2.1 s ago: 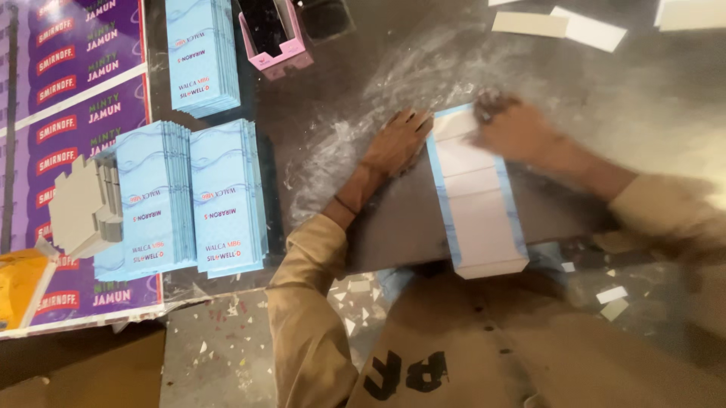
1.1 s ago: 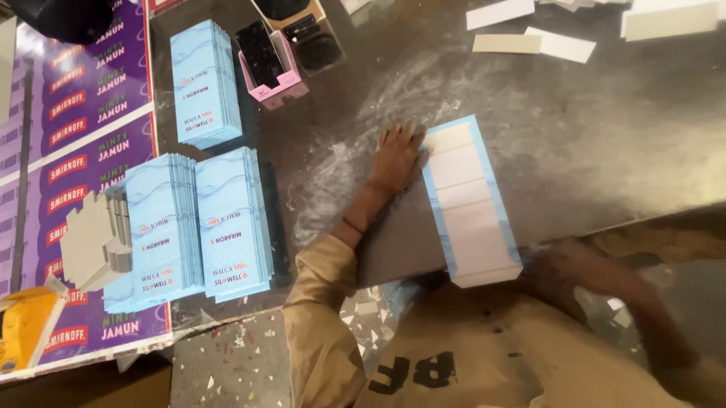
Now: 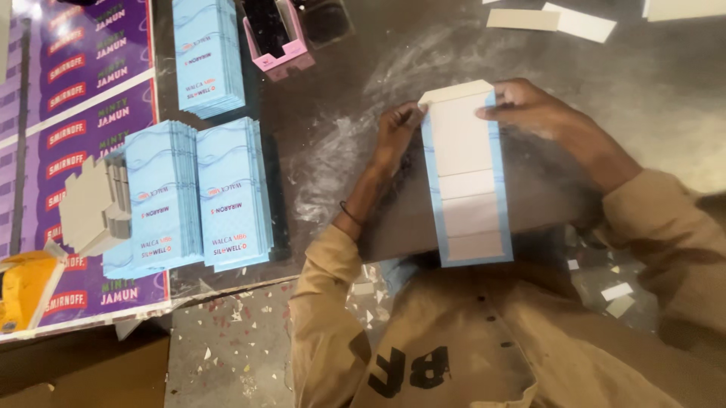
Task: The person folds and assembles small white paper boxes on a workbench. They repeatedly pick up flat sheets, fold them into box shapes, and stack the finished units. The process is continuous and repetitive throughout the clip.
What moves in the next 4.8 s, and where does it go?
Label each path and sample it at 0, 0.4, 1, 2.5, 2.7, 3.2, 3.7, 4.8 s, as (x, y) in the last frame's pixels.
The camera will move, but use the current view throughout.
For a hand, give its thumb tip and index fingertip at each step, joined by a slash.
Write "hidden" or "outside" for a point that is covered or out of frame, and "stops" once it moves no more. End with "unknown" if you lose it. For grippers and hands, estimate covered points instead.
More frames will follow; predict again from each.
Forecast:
blue-edged white box cover sheet: (466, 176) (474, 178) (467, 175) (468, 186) (471, 184) (473, 185) (471, 184) (466, 199)
left hand: (426, 109)/(427, 125) (426, 123)/(426, 116) (427, 132)/(414, 122) (432, 140)/(425, 128) (429, 135)/(424, 125) (440, 148)/(438, 126) (429, 144)/(426, 124) (443, 158)/(420, 119)
right hand: (477, 117)/(474, 102) (471, 119)/(470, 102) (476, 120)/(484, 104) (477, 134)/(481, 114) (484, 134)/(483, 118) (452, 156)/(458, 120) (471, 144)/(489, 106) (452, 154)/(456, 116)

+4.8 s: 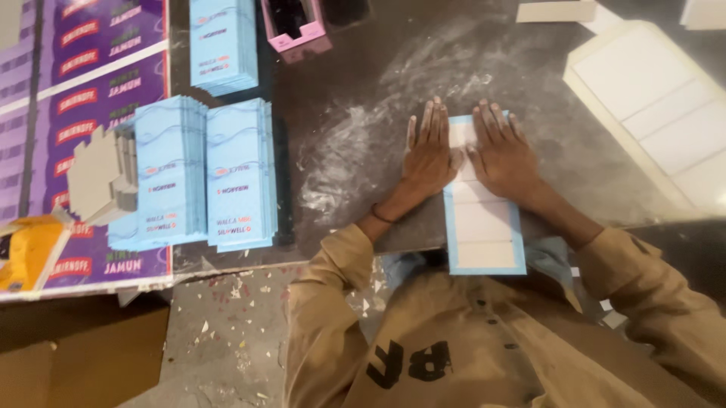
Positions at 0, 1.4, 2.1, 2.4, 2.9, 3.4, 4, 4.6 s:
blue-edged white box cover sheet: (484, 194) (413, 162) (212, 189) (213, 184) (252, 172) stops
blue-edged white box cover sheet: (664, 116) (664, 116) (664, 116) (664, 116) (675, 105) (565, 170) (526, 182) (487, 168)
left hand: (460, 151)/(440, 109) (381, 234)/(357, 210) (217, 253)/(194, 260) (252, 235)/(221, 245) (381, 172)/(349, 152) (541, 180)/(557, 151) (496, 188)/(501, 150) (445, 172)/(452, 138)
right hand: (470, 148)/(478, 108) (443, 192)/(437, 176) (601, 198)/(618, 177) (720, 203)/outside (663, 154)/(695, 125) (610, 213)/(634, 192) (602, 190)/(618, 162) (540, 150)/(545, 121)

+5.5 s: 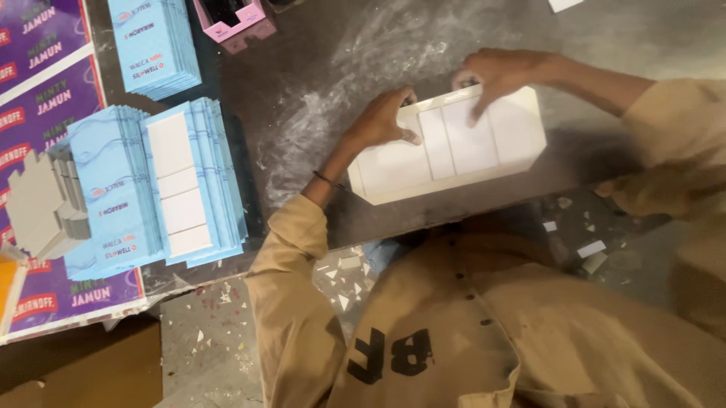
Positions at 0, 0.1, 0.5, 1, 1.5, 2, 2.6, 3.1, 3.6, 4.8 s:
blue-edged white box cover sheet: (447, 144) (446, 141) (447, 144) (449, 151) (463, 151) (462, 145) (465, 152) (460, 154) (466, 160) (472, 127)
left hand: (417, 145)/(415, 107) (417, 145)/(416, 105) (420, 146)/(413, 112) (391, 156)/(381, 129) (381, 158)/(378, 144) (395, 165)/(387, 123) (400, 173)/(397, 141) (399, 170)/(394, 135) (395, 170)/(391, 141) (456, 173)/(453, 135)
right hand: (477, 127)/(467, 100) (469, 127)/(462, 99) (472, 123)/(460, 103) (501, 122)/(497, 89) (513, 120)/(509, 89) (510, 120)/(497, 87) (474, 153)/(474, 109) (466, 140)/(489, 92) (423, 176)/(428, 142) (491, 108)/(480, 82)

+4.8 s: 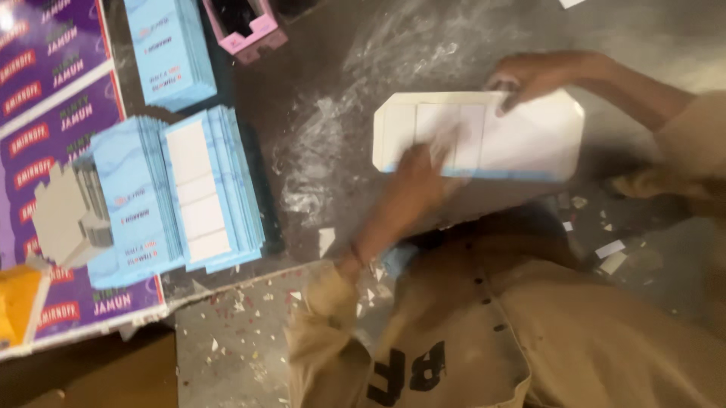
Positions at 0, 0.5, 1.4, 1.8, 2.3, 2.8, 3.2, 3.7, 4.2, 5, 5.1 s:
blue-edged white box cover sheet: (478, 136) (445, 144) (456, 147) (458, 152) (457, 161) (448, 157) (460, 161) (430, 172) (443, 143) (445, 154) (446, 156)
left hand: (463, 182)/(458, 145) (434, 145)/(426, 115) (405, 169)/(392, 145) (398, 181)/(388, 148) (389, 187)/(379, 154) (376, 177)/(361, 146) (399, 190)/(377, 148) (373, 188)/(371, 187) (407, 170)/(411, 168) (399, 108)/(388, 91) (399, 109)/(389, 93)
right hand: (495, 117)/(483, 93) (488, 122)/(479, 96) (453, 165)/(445, 118) (407, 184)/(404, 144) (429, 177)/(436, 132) (481, 142)/(499, 101) (535, 130)/(561, 79) (538, 161)/(524, 160) (462, 134)/(453, 118) (455, 88)/(456, 71) (454, 87)/(455, 71)

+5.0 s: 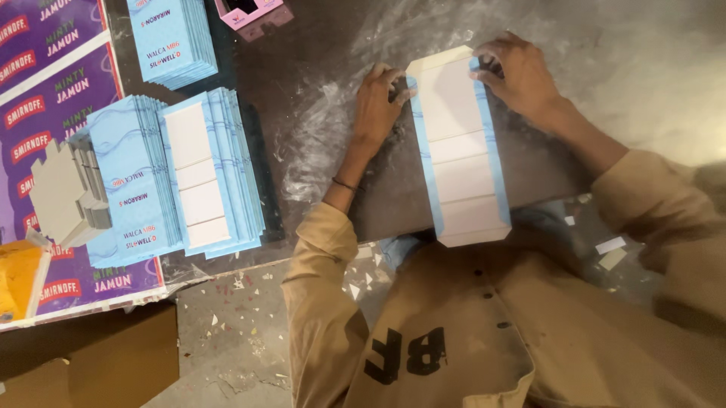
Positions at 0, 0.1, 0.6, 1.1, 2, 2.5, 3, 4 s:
blue-edged white box cover sheet: (458, 147) (458, 150) (462, 142) (460, 145) (465, 160) (469, 166) (468, 161) (516, 141)
left hand: (413, 94)/(403, 74) (413, 95)/(403, 76) (414, 87)/(403, 74) (410, 83)/(403, 68) (416, 91)/(414, 80) (426, 116)/(433, 79) (422, 110)/(421, 83) (411, 142)/(401, 118)
right hand: (475, 77)/(478, 58) (474, 75)/(478, 58) (469, 71)/(479, 54) (470, 68)/(492, 25) (474, 85)/(480, 64) (473, 105)/(477, 68) (460, 112)/(472, 65) (601, 157)/(584, 154)

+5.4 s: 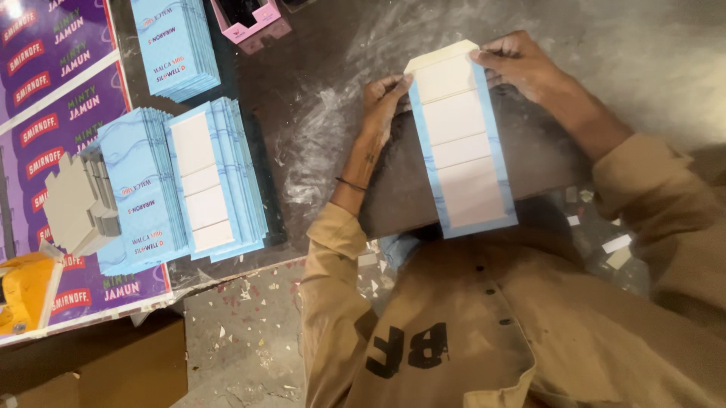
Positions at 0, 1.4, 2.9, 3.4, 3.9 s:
blue-edged white box cover sheet: (462, 142) (467, 159) (471, 131) (458, 82) (458, 85)
left hand: (410, 78)/(415, 83) (418, 103)/(414, 93) (433, 98)/(415, 62) unknown
right hand: (474, 58)/(469, 64) (469, 91)/(469, 77) (447, 83)/(469, 35) (443, 52)/(463, 51) (458, 69)/(477, 26)

